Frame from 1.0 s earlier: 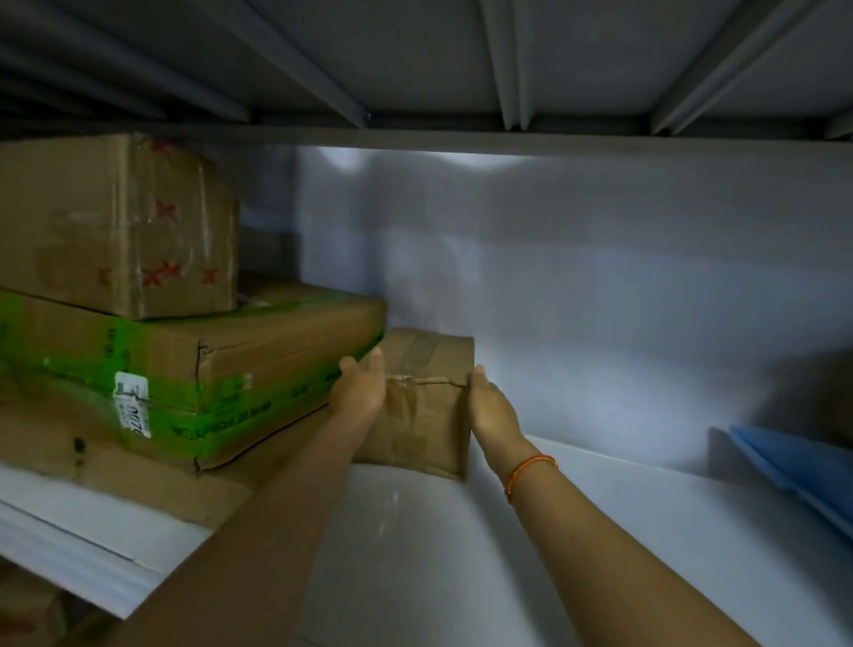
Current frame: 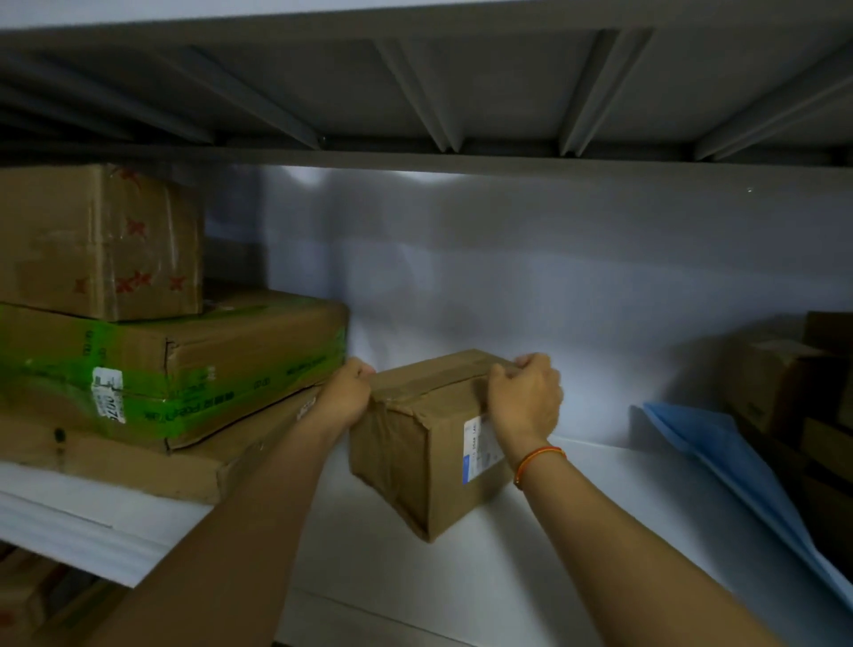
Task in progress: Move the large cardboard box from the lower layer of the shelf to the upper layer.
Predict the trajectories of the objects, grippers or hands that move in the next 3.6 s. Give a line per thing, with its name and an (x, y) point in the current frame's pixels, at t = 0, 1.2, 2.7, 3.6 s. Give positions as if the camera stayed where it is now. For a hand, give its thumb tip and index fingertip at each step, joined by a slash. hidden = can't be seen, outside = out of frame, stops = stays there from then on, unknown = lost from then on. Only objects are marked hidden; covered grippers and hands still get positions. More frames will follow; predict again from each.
brown cardboard box with white shipping label and yellow sticker: (437, 440) (504, 486) outside outside
left hand: (366, 372)/(376, 384) (366, 445)/(392, 450) outside outside
right hand: (505, 364)/(516, 363) (626, 443)/(592, 441) outside outside

